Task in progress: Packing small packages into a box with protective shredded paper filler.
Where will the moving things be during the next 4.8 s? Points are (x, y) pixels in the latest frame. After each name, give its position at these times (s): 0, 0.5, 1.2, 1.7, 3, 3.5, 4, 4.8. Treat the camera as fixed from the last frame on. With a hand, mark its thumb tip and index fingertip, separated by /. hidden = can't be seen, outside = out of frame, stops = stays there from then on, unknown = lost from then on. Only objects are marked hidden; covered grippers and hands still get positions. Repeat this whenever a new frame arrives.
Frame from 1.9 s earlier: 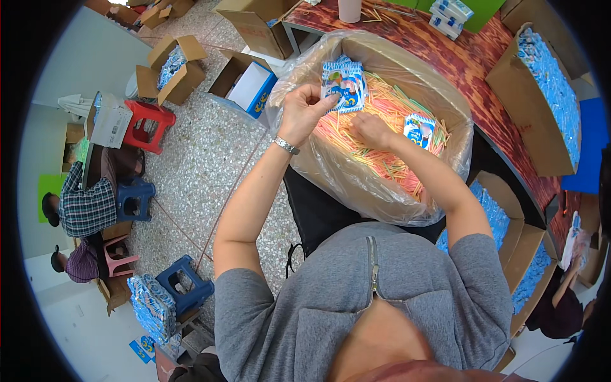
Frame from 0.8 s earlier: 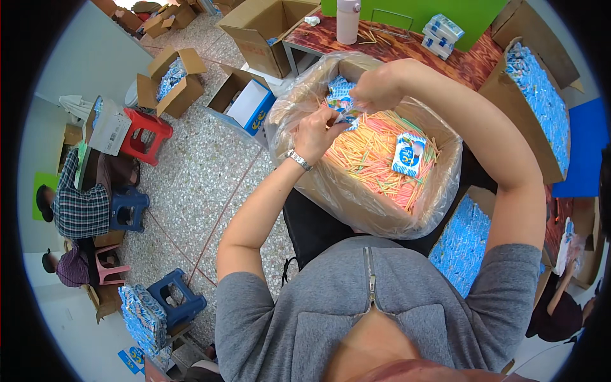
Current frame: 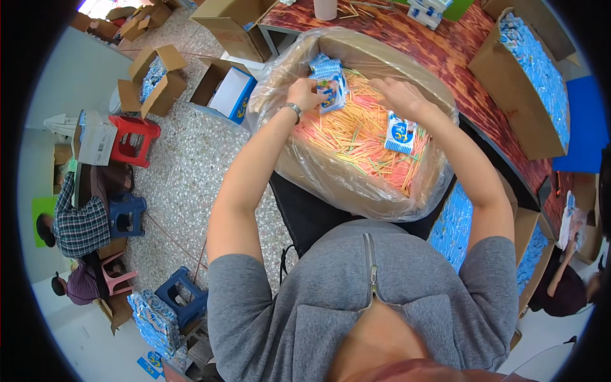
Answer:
blue and white candy packet: (401, 133) (402, 130) (378, 101) (343, 112) (316, 93) (342, 86) (336, 89) (332, 90)
bunch of colorful candy straws: hidden hidden hidden hidden (343, 136) (356, 131) (356, 78) hidden
left hand: (324, 98)/(317, 97) (317, 96)/(308, 94) (369, 104)/(369, 106) (339, 117)/(339, 119) (325, 109)/(309, 115) (351, 103)/(334, 109) (339, 107)/(321, 109) (334, 103)/(323, 97)
right hand: (377, 101)/(375, 85) (408, 113)/(408, 107) (377, 84)/(379, 74) (341, 101)/(338, 94) (342, 145)/(343, 132) (349, 120)/(342, 132) (365, 90)/(347, 68) (350, 78)/(319, 52)

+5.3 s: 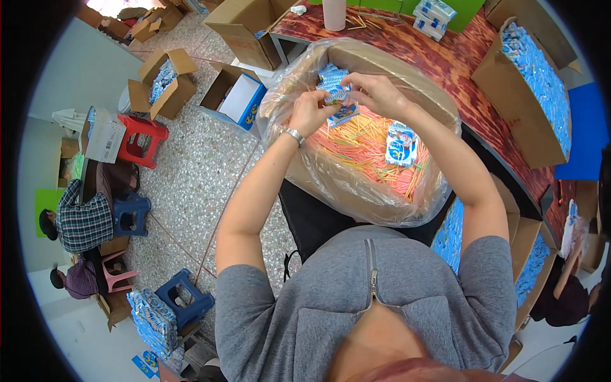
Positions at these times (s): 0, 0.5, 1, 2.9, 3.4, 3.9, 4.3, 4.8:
blue and white candy packet: (402, 144) (402, 144) (406, 137) (332, 104) (329, 92) (343, 104) (348, 103) (347, 116)
bunch of colorful candy straws: hidden hidden hidden (345, 147) (353, 133) (362, 142) (371, 88) (359, 106)
left hand: (337, 108)/(330, 104) (322, 98)/(315, 93) (335, 93)/(330, 84) (335, 114)/(324, 120) (339, 97)/(331, 101) (351, 108)/(337, 111) (352, 117)/(338, 116) (352, 121)/(336, 120)
right hand: (351, 98)/(346, 86) (400, 130)/(406, 118) (405, 114)/(408, 108) (345, 151)/(347, 141) (349, 136)/(348, 144) (356, 143)/(359, 147) (380, 102)/(361, 78) (371, 118)/(364, 106)

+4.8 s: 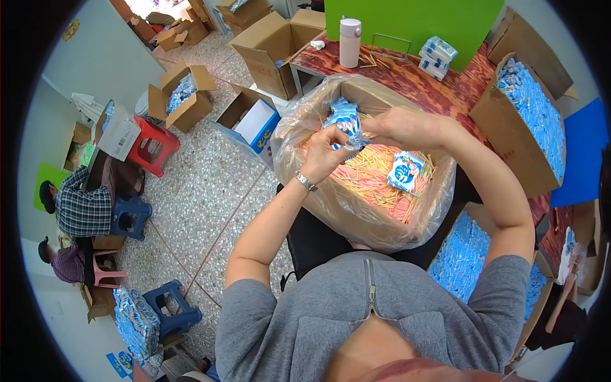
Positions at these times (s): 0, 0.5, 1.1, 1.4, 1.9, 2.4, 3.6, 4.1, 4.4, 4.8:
blue and white candy packet: (406, 172) (406, 172) (406, 172) (406, 172) (406, 172) (406, 172) (374, 128) (353, 128) (339, 128) (338, 125)
left hand: (358, 148)/(344, 146) (358, 152)/(347, 143) (359, 154)/(352, 141) (351, 138)/(352, 133) (341, 125)/(341, 121) (347, 165)/(350, 161) (363, 134)/(363, 139) (351, 137)/(351, 139) (339, 145)/(333, 147) (341, 142)/(334, 145)
right hand: (374, 143)/(369, 133) (375, 142)/(355, 120) (365, 131)/(351, 106) (366, 129)/(351, 97) (355, 126)/(349, 114) (379, 142)/(378, 128) (379, 119)/(383, 102) (354, 120)/(355, 116) (353, 126)/(346, 120) (345, 189)/(353, 176)

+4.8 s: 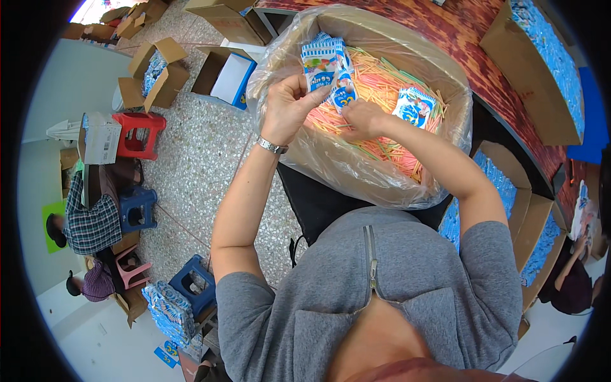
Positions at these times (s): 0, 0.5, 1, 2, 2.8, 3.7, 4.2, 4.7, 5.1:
blue and white candy packet: (321, 69) (323, 63) (347, 58) (344, 73) (339, 70) (339, 86) (344, 84) (344, 95) (344, 95)
blue and white candy packet: (413, 108) (413, 108) (413, 108) (413, 108) (413, 108) (413, 108) (419, 110) (395, 82) (337, 79)
bunch of colorful candy straws: hidden (341, 125) (359, 109) (363, 63) hidden hidden hidden hidden hidden
left hand: (328, 89)/(320, 93) (329, 84)/(320, 89) (349, 79)/(337, 82) (346, 89)/(336, 87) (348, 90)/(339, 79) (346, 118)/(349, 109) (346, 112)/(345, 106) (362, 81)/(362, 83) (320, 79)/(316, 82)
right hand: (344, 137)/(351, 120) (340, 133)/(345, 120) (350, 103)/(354, 116) (376, 72)/(350, 50) (361, 73)/(319, 29) (356, 81)/(346, 63) (422, 93)/(427, 85) (376, 60)/(376, 53) (324, 64)/(322, 58)

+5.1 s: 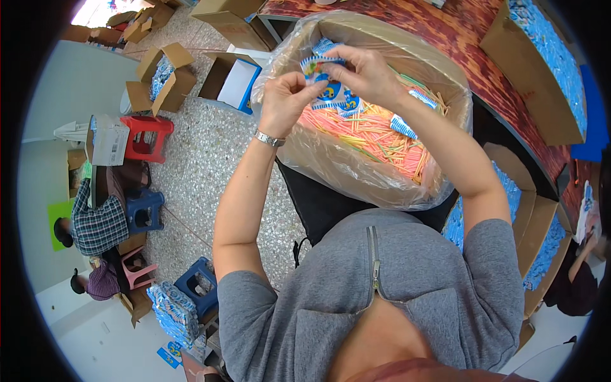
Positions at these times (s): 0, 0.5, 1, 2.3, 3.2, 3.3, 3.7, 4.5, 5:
blue and white candy packet: (325, 82) (285, 74) (275, 76) (332, 81) (314, 67) (315, 67) (317, 70) (329, 78) (332, 80)
bunch of colorful candy straws: hidden hidden (323, 119) (352, 65) hidden hidden hidden hidden hidden
a few colorful candy straws: hidden hidden hidden hidden hidden hidden hidden (358, 26) (330, 55)
left hand: (322, 84)/(319, 87) (306, 87)/(299, 92) (293, 87)/(289, 93) (333, 90)/(319, 94) (322, 79)/(312, 83) (322, 80)/(312, 84) (323, 83)/(315, 87) (333, 96)/(322, 97) (338, 98)/(325, 97)
right hand: (325, 70)/(324, 63) (314, 62)/(307, 64) (322, 120)/(328, 115) (359, 71)/(369, 60) (356, 58)/(357, 53) (360, 117)/(363, 109) (358, 126)/(361, 122) (358, 36)/(358, 15) (331, 59)/(319, 28)

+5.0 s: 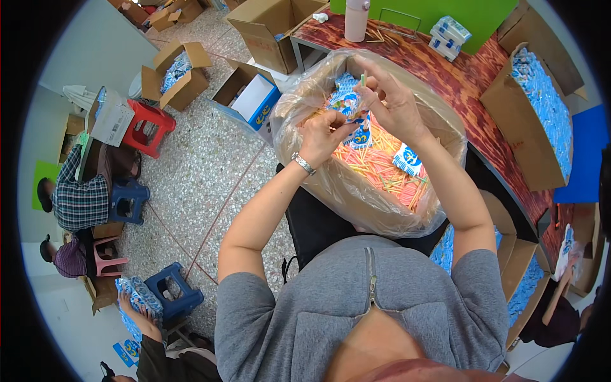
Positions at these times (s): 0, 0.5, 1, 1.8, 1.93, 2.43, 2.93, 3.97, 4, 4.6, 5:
blue and white candy packet: (353, 111) (359, 115) (357, 132) (358, 134) (358, 134) (358, 134) (363, 140) (370, 130) (371, 127) (415, 110) (422, 112)
stack of blue and white candy packets: (344, 93) (344, 93) (344, 93) (348, 79) (348, 79) (355, 84) (368, 104) (382, 110) (384, 107) (451, 107) (472, 113)
left hand: (355, 128)/(343, 125) (354, 120)/(351, 117) (341, 115)/(334, 104) (343, 102)/(336, 91) (349, 100)/(344, 92) (349, 100)/(349, 93) (351, 94)/(355, 100) (340, 83)/(345, 93) (340, 84)/(344, 93) (397, 109)/(402, 117) (402, 127)/(402, 124)
right hand: (362, 92)/(360, 63) (369, 105)/(359, 85) (362, 123)/(361, 113) (354, 95)/(348, 87) (351, 95)/(348, 88) (356, 99)/(355, 81) (364, 111)/(359, 101) (369, 120)/(366, 101) (372, 114)/(371, 95) (425, 97)/(426, 81) (436, 99)/(436, 84)

